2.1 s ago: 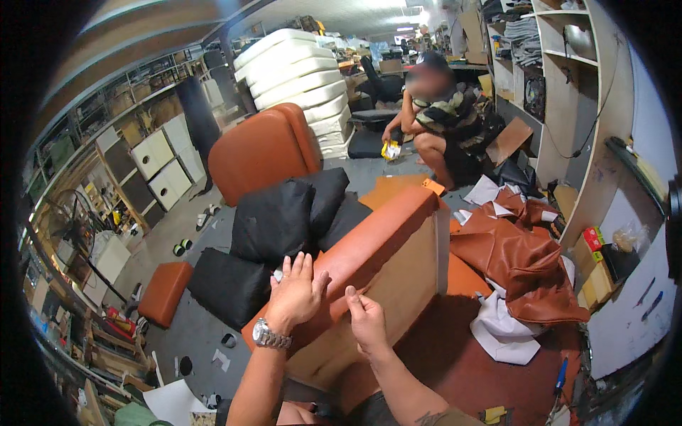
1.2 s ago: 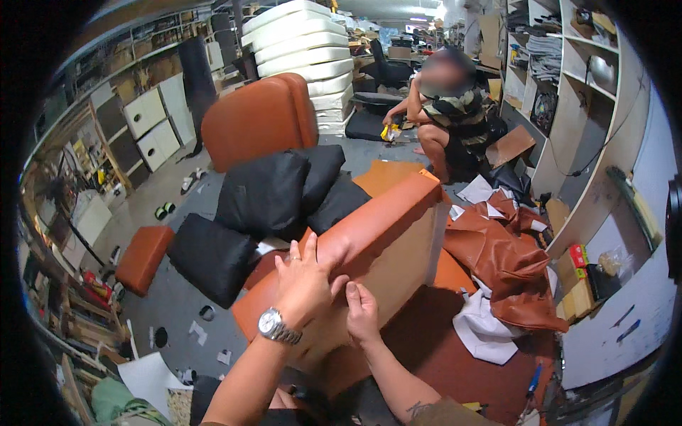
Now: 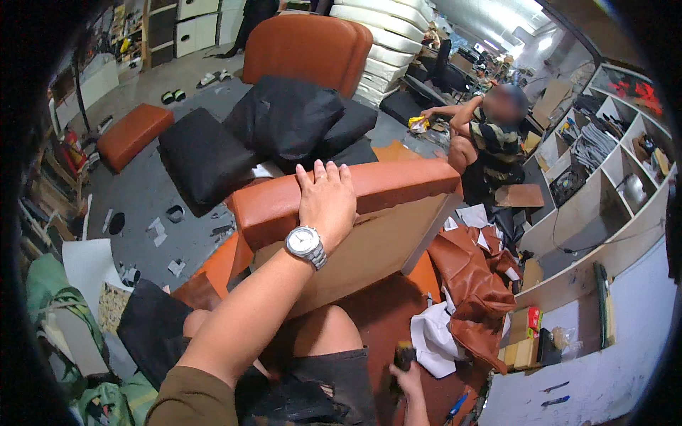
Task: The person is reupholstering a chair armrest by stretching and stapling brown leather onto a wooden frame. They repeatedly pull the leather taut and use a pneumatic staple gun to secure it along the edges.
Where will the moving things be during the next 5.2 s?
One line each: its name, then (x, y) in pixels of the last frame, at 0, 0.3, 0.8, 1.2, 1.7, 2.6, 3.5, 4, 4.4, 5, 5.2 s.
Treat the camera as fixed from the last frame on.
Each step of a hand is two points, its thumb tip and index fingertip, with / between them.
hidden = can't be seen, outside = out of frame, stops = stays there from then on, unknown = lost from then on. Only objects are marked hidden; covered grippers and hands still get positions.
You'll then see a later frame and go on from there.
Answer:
brown leather-covered wooden panel: (346, 229) (352, 227) (353, 226) (349, 232) (352, 233) (362, 231) (332, 225) (337, 237) (337, 234) (342, 237) (343, 233)
yellow pneumatic staple gun: (403, 362) (423, 271) (378, 263) (392, 330) (388, 384) (388, 384) (383, 366) (374, 260) (338, 267) (355, 286) (341, 284)
left hand: (348, 211)/(340, 164) (348, 218)/(342, 170) (339, 198)/(345, 169) (282, 192)/(273, 178) (312, 177)/(304, 167) (309, 232)/(320, 194) (316, 220)/(294, 171) (315, 228)/(299, 172) (302, 225)/(298, 173) (276, 214)/(261, 188) (274, 236)/(262, 186)
right hand: (391, 367)/(397, 361) (398, 264)/(394, 277) (345, 269)/(352, 262) (380, 334)/(391, 328) (323, 229)/(305, 229) (312, 247)/(293, 254) (378, 368)/(385, 366) (351, 275)/(360, 262) (323, 278)/(330, 268) (334, 294)/(341, 287) (324, 294)/(331, 284)

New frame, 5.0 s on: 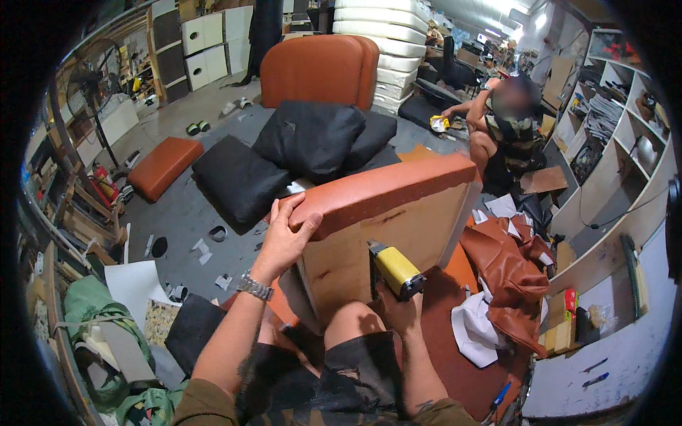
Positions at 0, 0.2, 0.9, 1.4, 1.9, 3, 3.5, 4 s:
brown leather-covered wooden panel: (378, 232) (379, 229) (383, 235) (407, 233) (396, 224) (408, 313) (420, 315) (441, 312)
yellow pneumatic staple gun: (393, 272) (381, 271) (349, 278) (443, 369) (434, 373) hidden hidden hidden
left hand: (319, 217)/(302, 197) (318, 238)/(303, 196) (310, 257)/(307, 204) (408, 236)/(391, 194) (421, 209)/(407, 164) (308, 340)/(290, 265) (267, 277)/(286, 267) (248, 300)/(270, 293)
right hand: (376, 285)/(382, 279) (367, 285)/(373, 277) (345, 294)/(352, 274) (426, 370)/(439, 370) (439, 327)/(436, 333) (530, 314)/(525, 294) (536, 305)/(525, 290) (536, 316)/(523, 308)

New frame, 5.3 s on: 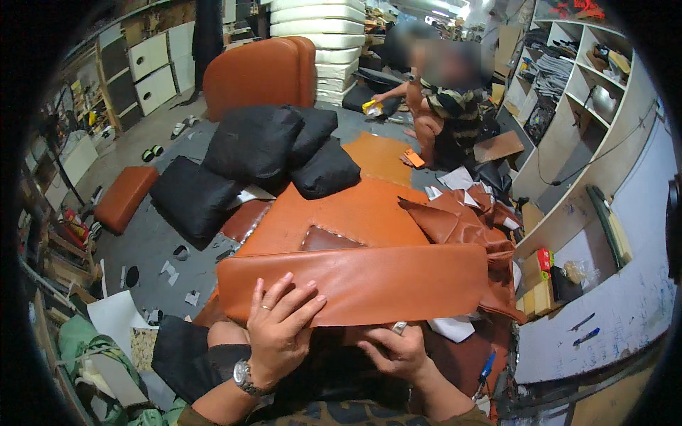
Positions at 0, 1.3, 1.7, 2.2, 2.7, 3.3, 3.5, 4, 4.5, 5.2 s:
brown leather-covered wooden panel: (354, 293) (335, 286) (336, 258) (330, 243) (348, 224) (341, 221) (345, 224) (342, 229) (341, 224) (330, 227)
left hand: (303, 318)/(319, 302) (334, 253)/(322, 242) (342, 223)/(323, 217) (329, 188)/(325, 191) (332, 171)/(330, 173) (320, 168)/(318, 169) (319, 170)/(317, 173) (316, 178)/(316, 177) (336, 173)/(339, 171) (364, 166)/(362, 169)
right hand: (364, 342)/(367, 339) (359, 270)/(362, 244) (361, 213)/(366, 207) (355, 195)/(347, 192) (349, 176)/(348, 173) (333, 164)/(333, 161) (331, 166)/(334, 164) (375, 169)/(375, 167) (386, 177)/(378, 169) (393, 170)/(382, 162)

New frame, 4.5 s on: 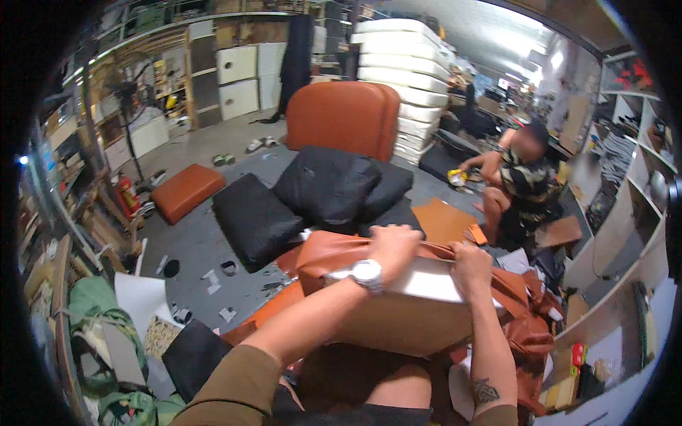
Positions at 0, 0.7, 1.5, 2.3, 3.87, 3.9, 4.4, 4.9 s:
brown leather-covered wooden panel: (403, 296) (391, 296) (399, 294) (405, 300) (415, 366) (413, 365) (412, 357) (406, 354)
left hand: (411, 246)/(413, 244) (438, 245)/(436, 247) (441, 251)/(438, 253) (415, 244)/(414, 245) (345, 381)/(359, 375) (347, 383)/(361, 376) (377, 360)/(377, 361) (380, 369)/(376, 362)
right hand: (456, 260)/(450, 250) (465, 254)/(456, 244) (485, 267)/(478, 251) (448, 263)/(444, 250) (439, 395)/(440, 384) (437, 397)/(437, 386) (428, 374)/(429, 367) (419, 380)/(428, 366)

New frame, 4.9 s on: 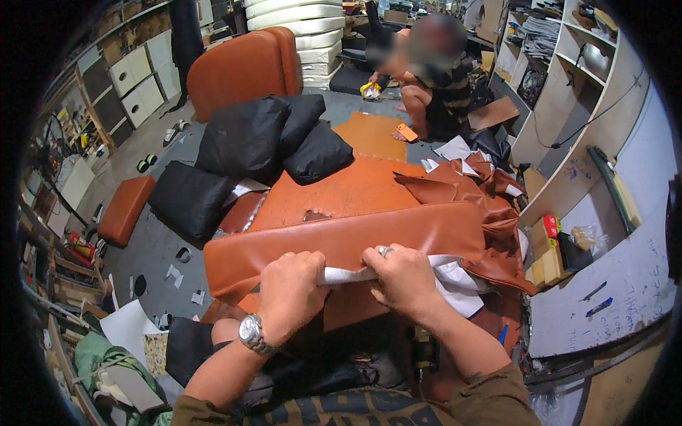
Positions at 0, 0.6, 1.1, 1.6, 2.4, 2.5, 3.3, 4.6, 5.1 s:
brown leather-covered wooden panel: (343, 258) (342, 270) (342, 270) (348, 269) (344, 241) (344, 240) (342, 232) (333, 202) (327, 195)
left hand: (323, 282)/(315, 275) (341, 309)/(333, 314) (321, 300)/(330, 288) (334, 302)/(329, 286) (322, 271)/(323, 268) (296, 277)/(306, 269) (270, 271)/(276, 264) (357, 190)/(326, 148) (354, 186)/(332, 140)
right hand: (371, 282)/(371, 263) (383, 286)/(392, 291) (387, 284)/(394, 292) (382, 289)/(387, 294) (369, 257)/(363, 250) (373, 258)/(364, 248) (362, 251)/(355, 239) (371, 190)/(352, 197) (393, 241)/(393, 245)

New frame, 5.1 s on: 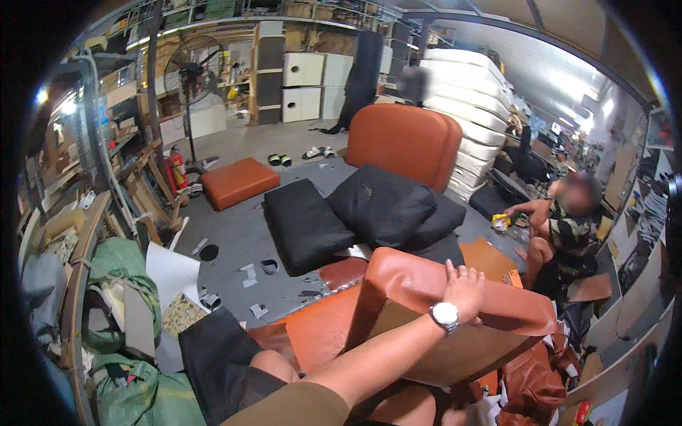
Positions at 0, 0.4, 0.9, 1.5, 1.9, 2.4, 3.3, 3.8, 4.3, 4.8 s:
brown leather-covered wooden panel: (448, 317) (450, 311) (450, 320) (450, 323) (454, 329) (443, 346) (457, 386) (475, 391) (475, 378) (474, 388)
yellow pneumatic staple gun: hidden hidden (472, 396) (472, 364) outside outside outside stops
left hand: (473, 322)/(478, 273) (475, 312)/(478, 264) (467, 317)/(475, 270) (460, 323)/(476, 273) (469, 330)/(481, 285) (447, 353)/(460, 298) (456, 422)/(492, 355) outside/(510, 366) (498, 411)/(522, 350) (528, 400)/(529, 368)
right hand: (462, 376)/(459, 379) (431, 420)/(428, 422) (457, 399)/(467, 397) (455, 366)/(460, 363) outside outside (504, 419)/(512, 407) outside/(494, 417) (495, 416)/(492, 404) outside

